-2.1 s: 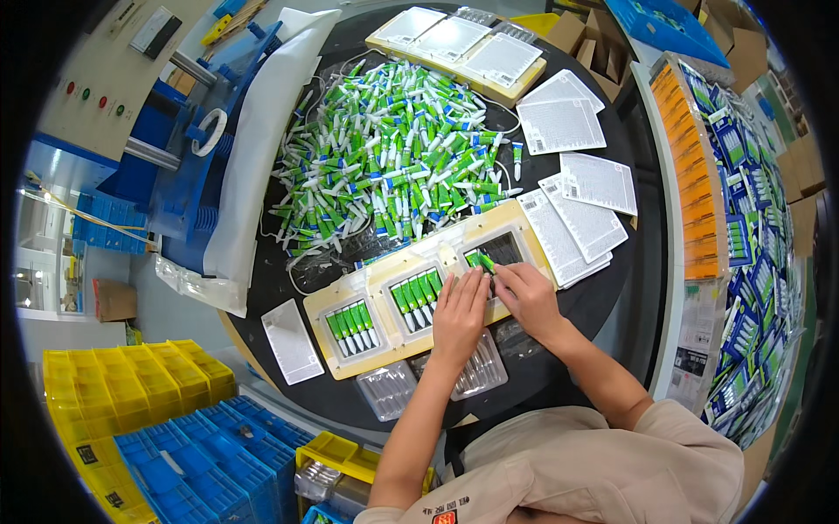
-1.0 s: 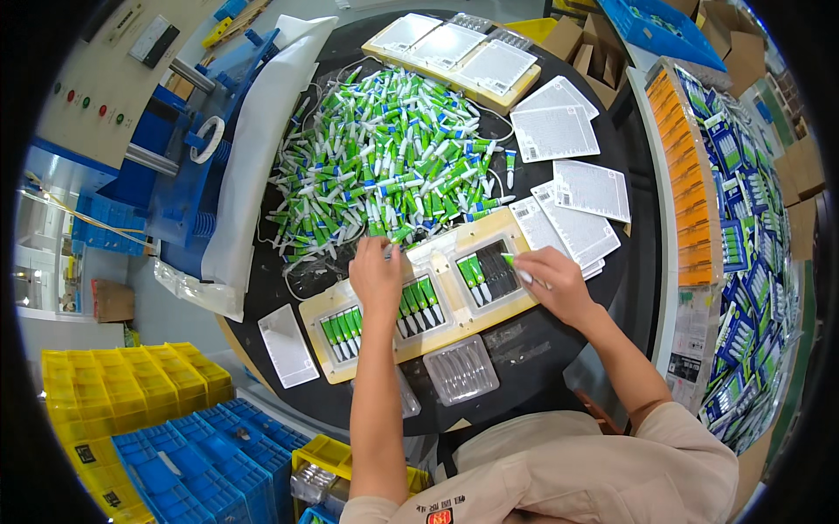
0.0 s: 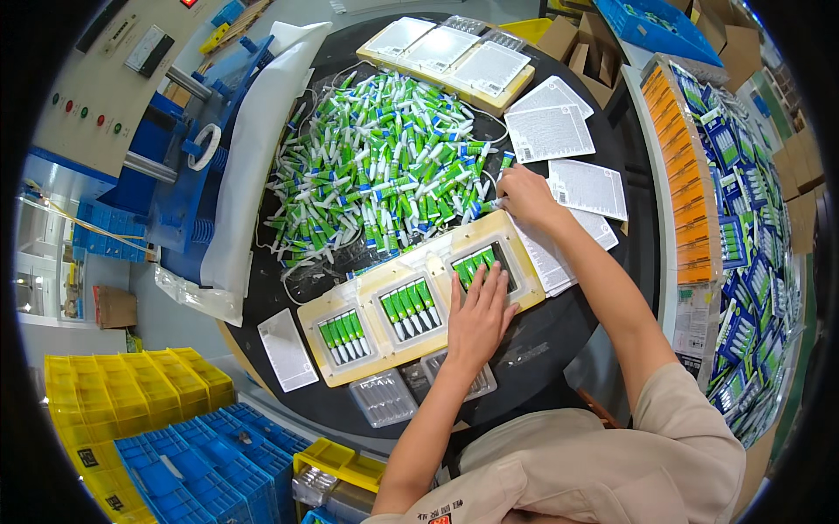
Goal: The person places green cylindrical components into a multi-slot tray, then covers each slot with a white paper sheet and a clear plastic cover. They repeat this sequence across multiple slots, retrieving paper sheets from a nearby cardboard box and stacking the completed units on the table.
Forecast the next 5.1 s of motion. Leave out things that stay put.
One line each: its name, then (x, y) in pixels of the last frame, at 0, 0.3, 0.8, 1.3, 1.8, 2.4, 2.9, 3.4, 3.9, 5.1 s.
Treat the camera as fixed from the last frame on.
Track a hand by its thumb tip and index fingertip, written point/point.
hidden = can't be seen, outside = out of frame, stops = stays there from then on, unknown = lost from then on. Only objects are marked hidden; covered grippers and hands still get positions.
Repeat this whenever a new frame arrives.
white backing card: (287, 351) (287, 351) (287, 351) (286, 347) (291, 344) (280, 352) (354, 346) (349, 336) (347, 337) (345, 346)
white backing card: (587, 189) (587, 189) (587, 189) (583, 184) (496, 268) (501, 277) (490, 273) (489, 278) stops
white backing card: (572, 225) (572, 225) (572, 225) (572, 225) (572, 225) (572, 225) (572, 225) (572, 225) (566, 217) (417, 319)
green and white glue tube: (496, 203) (516, 231) (495, 258) (499, 260) hidden hidden hidden hidden hidden hidden
left hand: (515, 308)/(504, 275) (515, 311)/(505, 279) (508, 315)/(499, 280) (297, 383)/(279, 346) (306, 380)/(296, 354) (290, 381)/(283, 365) (371, 379)/(371, 358) (375, 378)/(374, 358) (393, 372)/(377, 344) (366, 374)/(345, 354)
right hand: (502, 197)/(502, 195) (533, 236)/(534, 232) (513, 294)/(508, 275) (606, 214)/(590, 191) (505, 314)/(500, 296) (495, 316)/(490, 298) (495, 325)/(481, 296) (507, 311)/(489, 288) (585, 253)/(564, 225) (445, 346)/(424, 327)

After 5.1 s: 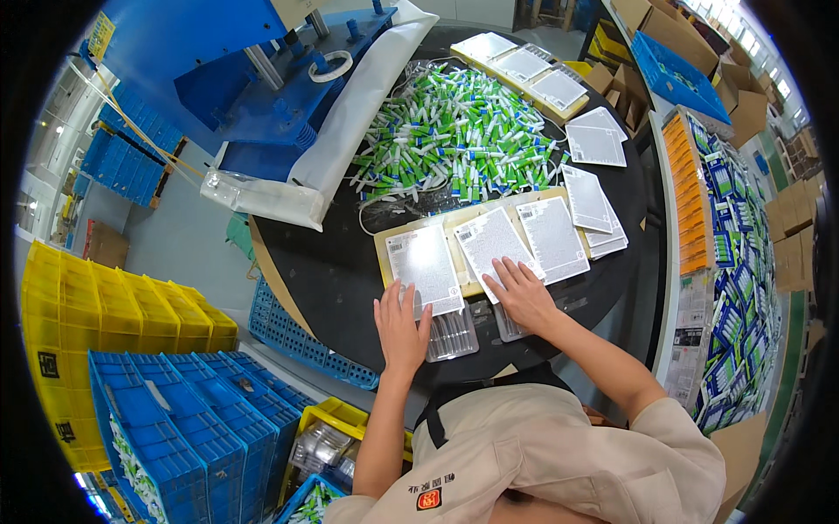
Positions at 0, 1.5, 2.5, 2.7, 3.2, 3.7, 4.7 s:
white backing card: (498, 252) (492, 255) (519, 246) (537, 248) hidden hidden hidden
left hand: (428, 308)/(412, 286) (465, 308)/(457, 277) (484, 285)/(470, 258) (498, 280)/(490, 256) (558, 221)/(566, 196) (642, 268)/(636, 250) (700, 493)/(703, 495)
right hand: (501, 294)/(487, 273) (480, 255)/(477, 219) (513, 246)/(516, 212) (580, 234)/(588, 211) (651, 414)/(658, 401) unknown

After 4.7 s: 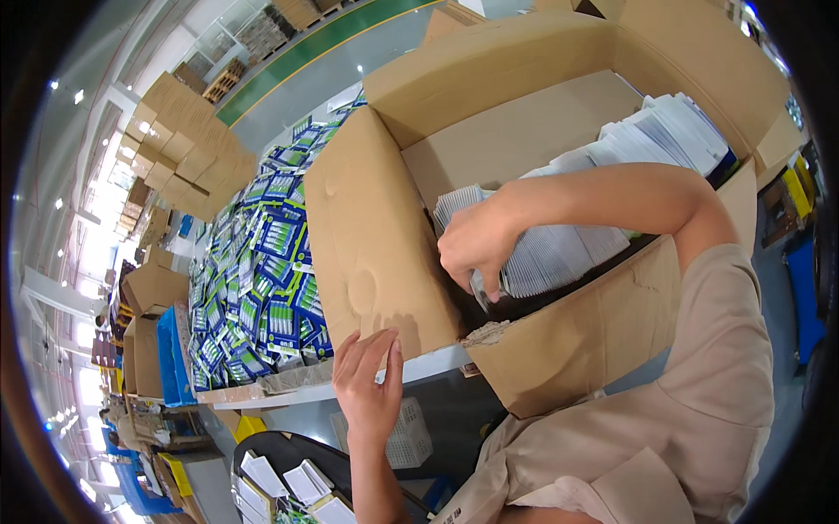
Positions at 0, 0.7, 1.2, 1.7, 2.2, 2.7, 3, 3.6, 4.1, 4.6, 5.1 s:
stack of blue and white backing cards: (465, 223) (458, 245) (464, 266) (449, 251) (472, 253) (470, 251) (472, 237) (380, 446) outside outside outside
left hand: (394, 346)/(393, 334) (433, 339)/(433, 328) (460, 310)/(451, 296) (439, 298)/(447, 263) (459, 277)/(473, 261) (477, 293)/(482, 290) (449, 253)/(478, 237) (357, 459)/(356, 429) outside/(394, 522) outside outside
right hand: (497, 296)/(479, 288) (481, 283)/(456, 270) (457, 284)/(444, 268) (483, 280)/(469, 264) (527, 272)/(520, 274) (534, 274)/(517, 282) (545, 254)/(523, 262) (360, 319)/(337, 308) outside outside outside

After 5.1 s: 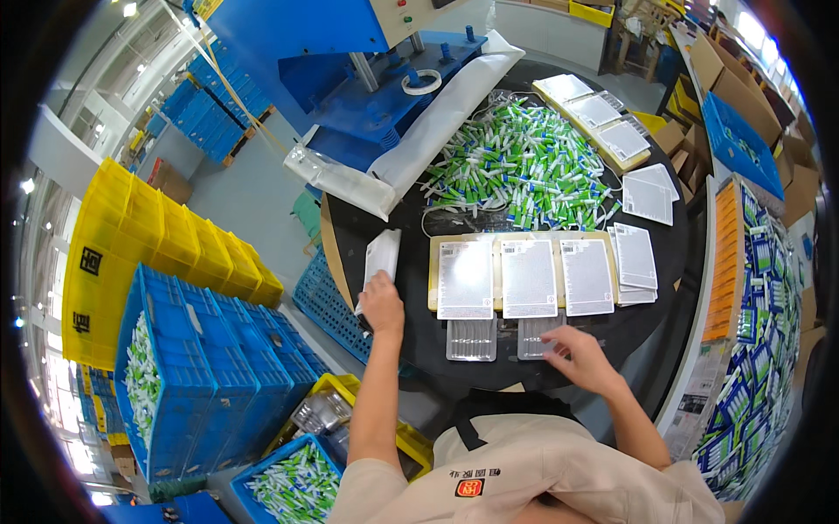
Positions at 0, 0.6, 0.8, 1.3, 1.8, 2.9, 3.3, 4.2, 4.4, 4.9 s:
stack of blue and white backing cards: (380, 266) (400, 277) (402, 276) (401, 274) (399, 288) (402, 275) stops
left hand: (383, 283)/(377, 275) (366, 268)/(348, 265) (388, 270)/(373, 269) (369, 306)/(362, 302) (405, 302)/(384, 310) (396, 331)/(386, 349) (333, 343)/(337, 342) (432, 385)/(435, 386) (432, 407)/(439, 409) (427, 399)/(436, 398)
right hand: (547, 357)/(545, 341) (573, 324)/(570, 308) (565, 305)/(564, 290) (407, 250)/(412, 229) (398, 273)/(399, 245) (464, 275)/(452, 260) (507, 355)/(498, 347) (682, 283)/(690, 282) (678, 278)/(674, 286) (638, 334)/(633, 329)

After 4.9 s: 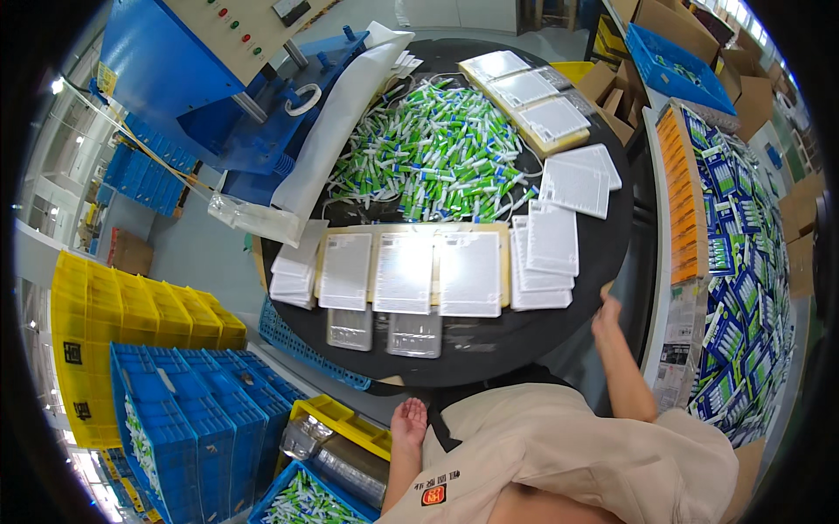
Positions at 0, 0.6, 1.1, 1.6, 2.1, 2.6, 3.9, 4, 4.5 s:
sealed glue blister pack: (554, 119) (518, 245) (448, 254) (456, 265) (517, 255) (749, 241) hidden hidden hidden
sealed glue blister pack: (524, 88) (524, 88) (524, 88) (463, 261) (518, 251) (747, 239) hidden hidden hidden
sealed glue blister pack: (494, 65) (494, 65) (494, 65) (494, 65) (517, 244) (747, 239) hidden hidden hidden
clear plastic blister: hidden hidden (408, 349) (408, 349) (408, 349) (424, 342) (378, 273) (378, 272) (385, 278)
left hand: (398, 403)/(408, 400) (375, 378)/(396, 368) (288, 325)/(303, 316) (289, 326)/(305, 318) (404, 359)/(395, 348) (412, 364)/(412, 360) (401, 310)/(397, 298) (404, 313)/(399, 300) (465, 389)/(474, 369)
right hand: (601, 289)/(595, 284) (562, 271)/(537, 244) (467, 299)/(453, 274) (454, 308)/(446, 284) (516, 300)/(508, 278) (722, 270)/(719, 265) (457, 314)/(460, 300) (462, 328)/(466, 312) (479, 357)/(479, 354)

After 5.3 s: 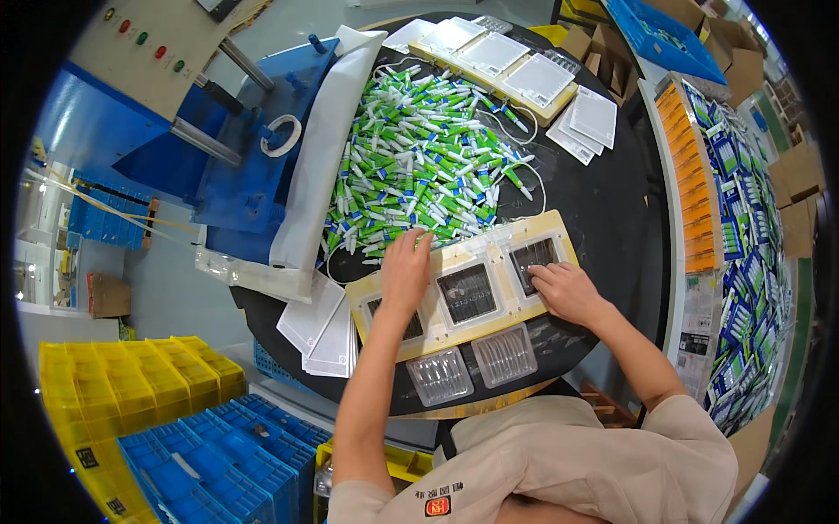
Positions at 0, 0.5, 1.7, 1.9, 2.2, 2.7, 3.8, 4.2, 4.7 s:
green and white glue tube: hidden (437, 221) (376, 319) stops
green and white glue tube: hidden hidden hidden hidden hidden hidden (366, 223) (369, 328) (401, 328)
green and white glue tube: hidden hidden hidden hidden hidden hidden (429, 220) (433, 298) (423, 311)
left hand: (426, 254)/(431, 237) (438, 239)/(442, 226) (389, 331)/(377, 320) (396, 335)/(379, 320) (412, 338)/(399, 320) (469, 344)/(466, 331) (377, 239)/(376, 227) (364, 332)/(374, 323) (412, 351)/(415, 330)
right hand: (541, 295)/(537, 287) (545, 297)/(533, 286) (404, 331)/(391, 320) (433, 309)/(419, 298) (548, 256)/(541, 228) (513, 279)/(524, 255) (428, 227)/(429, 219) (433, 306)/(426, 293) (429, 319)/(421, 307)

